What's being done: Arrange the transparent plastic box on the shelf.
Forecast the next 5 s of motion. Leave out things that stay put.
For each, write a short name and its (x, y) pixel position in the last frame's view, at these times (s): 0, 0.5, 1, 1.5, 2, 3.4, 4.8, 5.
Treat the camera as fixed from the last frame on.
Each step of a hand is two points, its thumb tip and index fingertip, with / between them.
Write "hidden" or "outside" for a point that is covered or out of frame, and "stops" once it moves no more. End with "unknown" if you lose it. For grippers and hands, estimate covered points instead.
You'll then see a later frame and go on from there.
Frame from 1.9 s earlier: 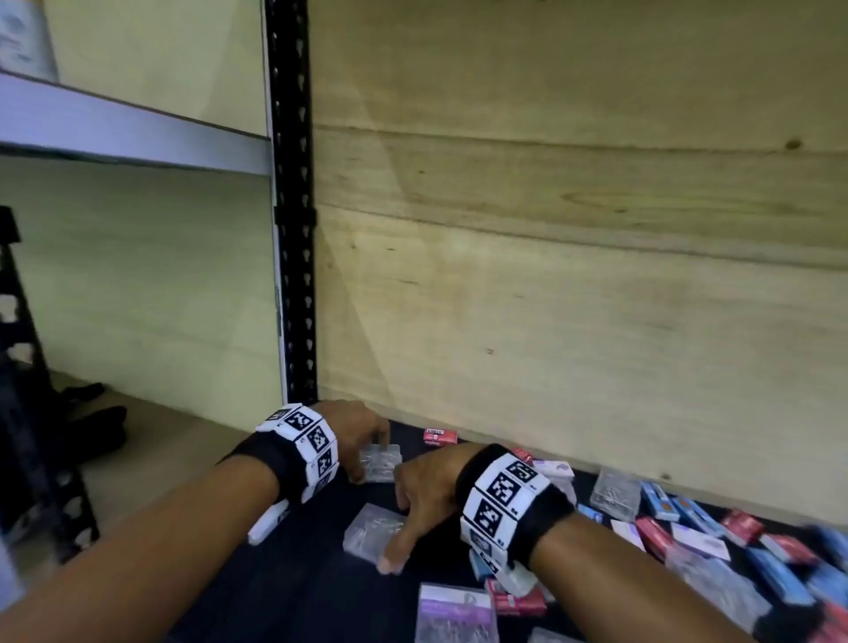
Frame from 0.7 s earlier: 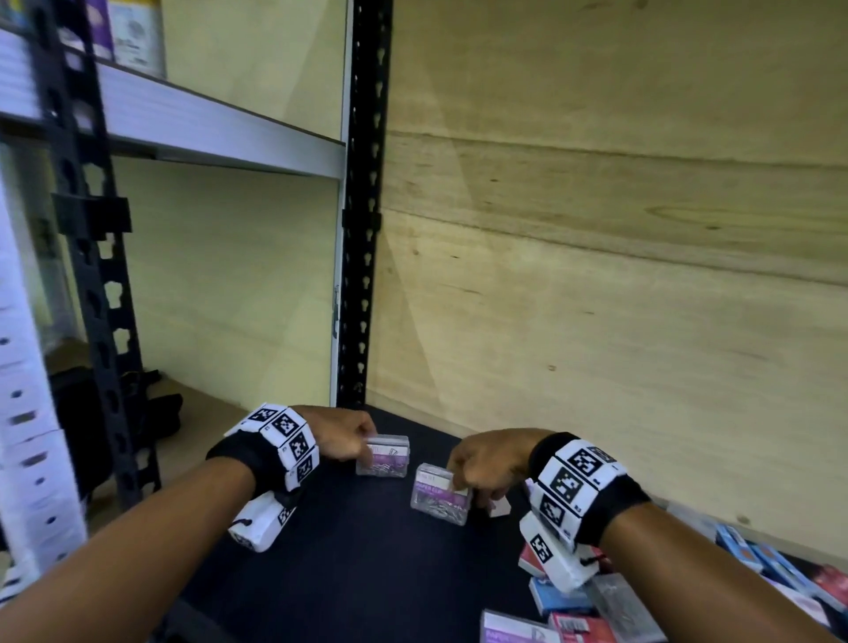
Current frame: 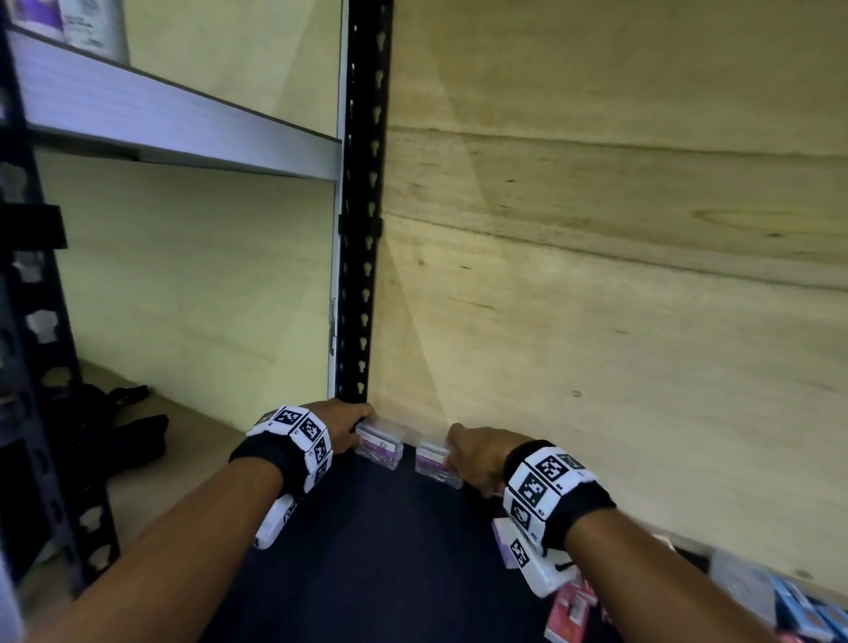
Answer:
clear plastic box with purple label: (437, 464) (435, 457) (431, 453) (432, 454) (434, 452) (431, 441) stops
clear plastic box with purple label: hidden hidden hidden hidden hidden outside (398, 607) (379, 562)
clear plastic box with purple label: hidden hidden hidden hidden hidden outside (580, 585) (502, 533)
left hand: (360, 440)/(371, 422) (363, 420)/(376, 407) (362, 418)/(379, 413) (356, 419)/(378, 407) (367, 426)/(380, 406) outside (365, 604)/(386, 559) (351, 564)/(362, 528)
right hand: (460, 463)/(459, 444) (462, 459)/(460, 439) (453, 462)/(453, 435) (445, 453)/(452, 434) (449, 464)/(439, 422) outside/(673, 626) (600, 604)/(616, 613) (511, 561)/(523, 523)

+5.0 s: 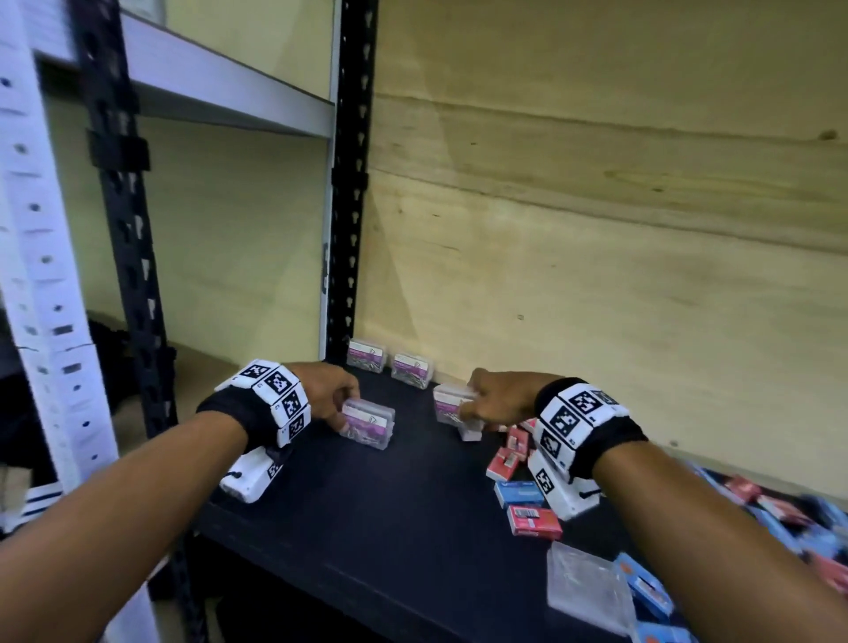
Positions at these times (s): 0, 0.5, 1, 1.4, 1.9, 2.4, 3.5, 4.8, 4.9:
clear plastic box with purple label: (367, 423) (350, 374) (352, 372) (357, 373) stops
clear plastic box with purple label: (457, 406) (403, 384) (403, 383) (400, 383) (401, 381) (400, 381) hidden (402, 381) (402, 381)
left hand: (345, 431)/(353, 409) (335, 377)/(339, 359) (340, 367)/(343, 348) (343, 365)/(349, 348) (341, 364)/(348, 345) (342, 363)/(349, 340) (534, 471)/(535, 452) (605, 607)/(610, 561) (604, 588)/(609, 565)
right hand: (462, 420)/(473, 402) (405, 383)/(420, 365) (405, 384)/(420, 371) (402, 382)/(418, 369) (402, 380)/(417, 367) (397, 388)/(418, 360) (633, 465)/(626, 442) outside/(811, 609) outside/(807, 601)

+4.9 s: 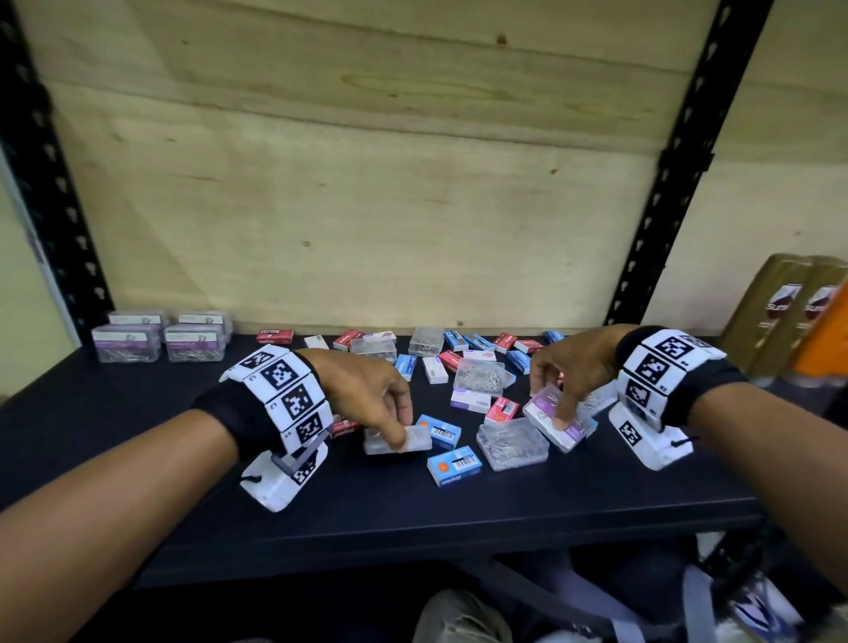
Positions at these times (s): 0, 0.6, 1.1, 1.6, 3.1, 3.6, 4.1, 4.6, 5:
clear plastic box with purple label: (398, 440) (393, 423) (294, 377) (114, 387) (105, 365) stops
clear plastic box with purple label: (555, 419) (533, 381) (416, 356) (219, 369) (170, 364) stops
left hand: (403, 446)/(409, 429) (393, 420)/(403, 407) (282, 378)/(297, 361) (97, 386)/(114, 367) (94, 366)/(105, 342) (146, 335)/(152, 311) (353, 344)/(358, 328) (420, 353)/(426, 328) (426, 353)/(440, 330)
right hand: (557, 429)/(537, 397) (539, 380)/(532, 360) (433, 360)/(424, 340) (236, 372)/(239, 352) (171, 362)/(171, 343) (236, 345)/(240, 320) (439, 347)/(431, 325) (484, 385)/(471, 357) (489, 394)/(471, 361)

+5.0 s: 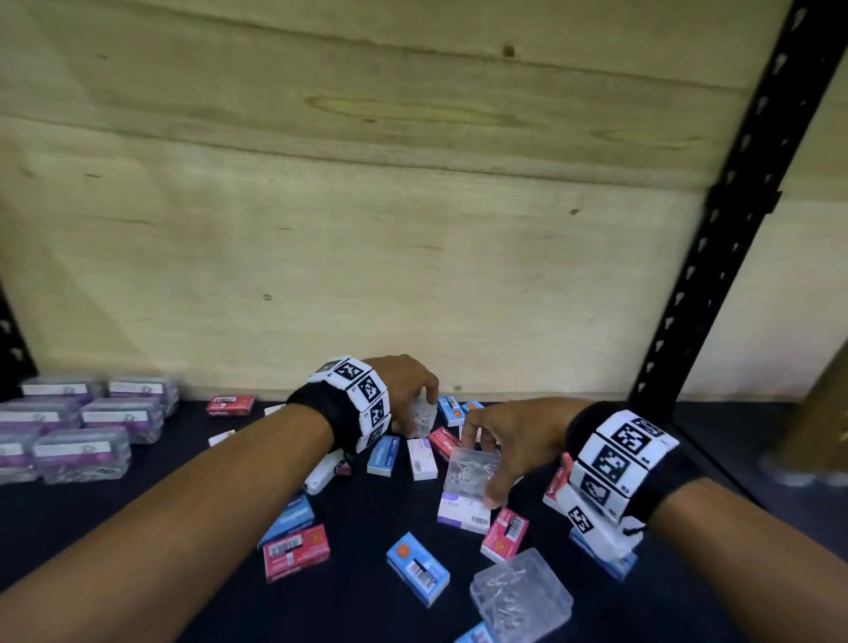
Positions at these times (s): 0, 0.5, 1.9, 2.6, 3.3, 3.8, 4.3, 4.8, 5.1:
clear plastic box with purple label: (420, 415) (420, 415) (130, 458) outside outside outside outside outside outside
clear plastic box with purple label: (473, 473) (483, 472) (278, 463) (21, 538) outside outside outside outside outside
left hand: (413, 434)/(432, 400) (412, 435)/(436, 412) (155, 432)/(190, 407) outside outside outside outside (131, 470)/(133, 440) (299, 449)/(301, 426)
right hand: (488, 508)/(467, 452) (499, 496)/(472, 454) (280, 412)/(320, 438) (80, 487)/(130, 494) (97, 515)/(88, 487) (44, 510)/(42, 476) (34, 519)/(32, 471) (258, 448)/(261, 412) (419, 429)/(419, 401)

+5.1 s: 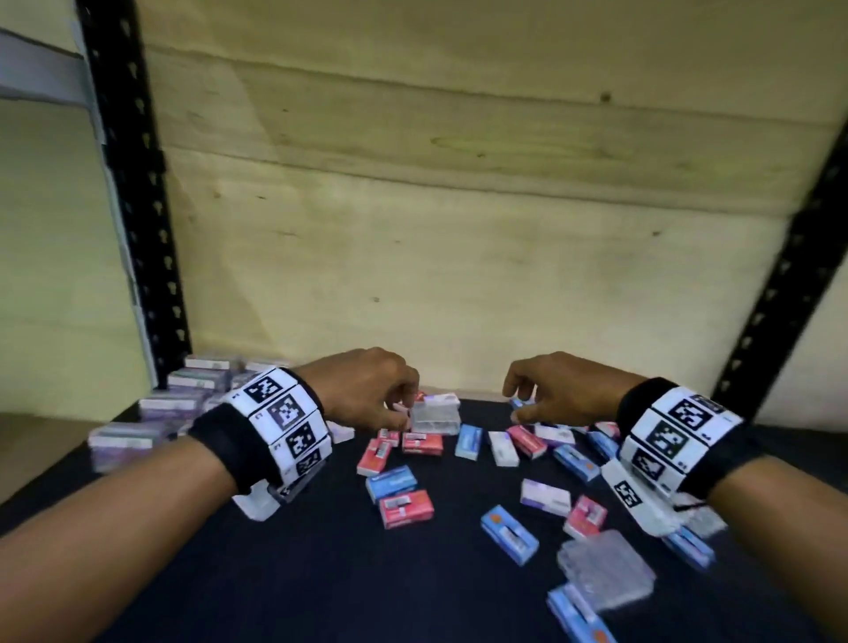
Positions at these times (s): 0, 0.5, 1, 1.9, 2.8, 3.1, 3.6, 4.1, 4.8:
clear plastic box with purple label: (435, 418) (439, 418) (440, 415) (460, 410) (436, 398) (322, 425) (139, 501) (97, 493) (101, 477)
clear plastic box with purple label: hidden (692, 451) (685, 445) (688, 435) (606, 388) (431, 426) (252, 490) (189, 491) (175, 483)
left hand: (413, 422)/(411, 404) (455, 423)/(460, 400) (451, 423)/(460, 405) (474, 384)/(471, 397) (433, 400)/(443, 377) (316, 426)/(336, 401) (138, 500)/(163, 477) (89, 491)/(117, 468) (91, 478)/(124, 446)
right hand: (510, 416)/(508, 394) (649, 440)/(641, 424) (703, 459)/(668, 432) (685, 418)/(674, 423) (617, 400)/(604, 375) (443, 425)/(436, 406) (264, 492)/(278, 474) (199, 494)/(229, 479) (183, 482)/(210, 463)

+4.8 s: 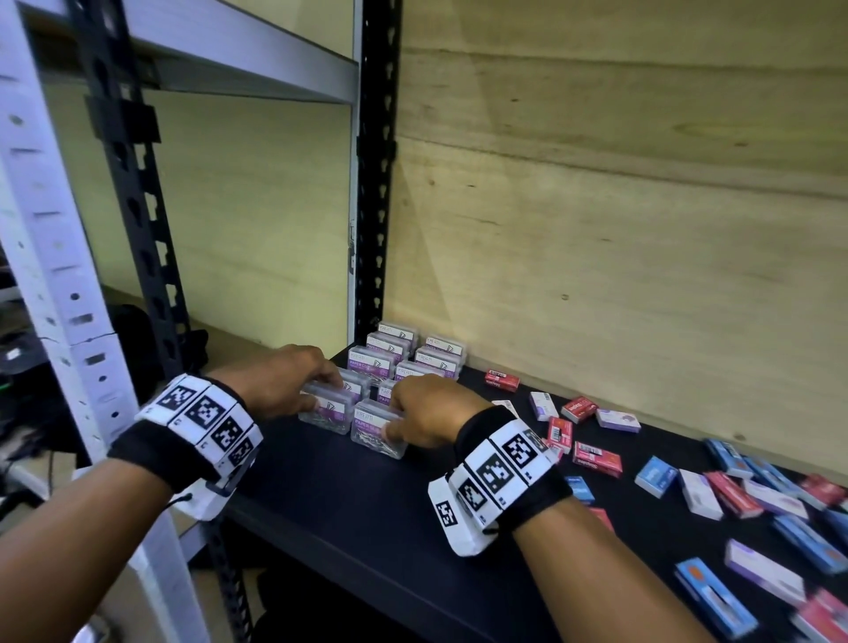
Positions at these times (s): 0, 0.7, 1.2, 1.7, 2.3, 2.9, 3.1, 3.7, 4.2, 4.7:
clear plastic box with purple label: (327, 407) (401, 442) stops
clear plastic box with purple label: outside outside outside outside outside outside outside (591, 474) (340, 446) (308, 448)
clear plastic box with purple label: outside outside outside outside outside outside outside (698, 498) (427, 485) (385, 478)
left hand: (320, 405)/(342, 387) (494, 430)/(506, 409) outside/(816, 619) outside outside outside outside (584, 479)/(593, 460) (334, 444)/(346, 429) (306, 449)/(313, 435)
right hand: (384, 429)/(402, 419) (613, 445)/(617, 415) outside outside outside outside outside (722, 524)/(715, 497) (427, 496)/(443, 475) (377, 482)/(398, 460)

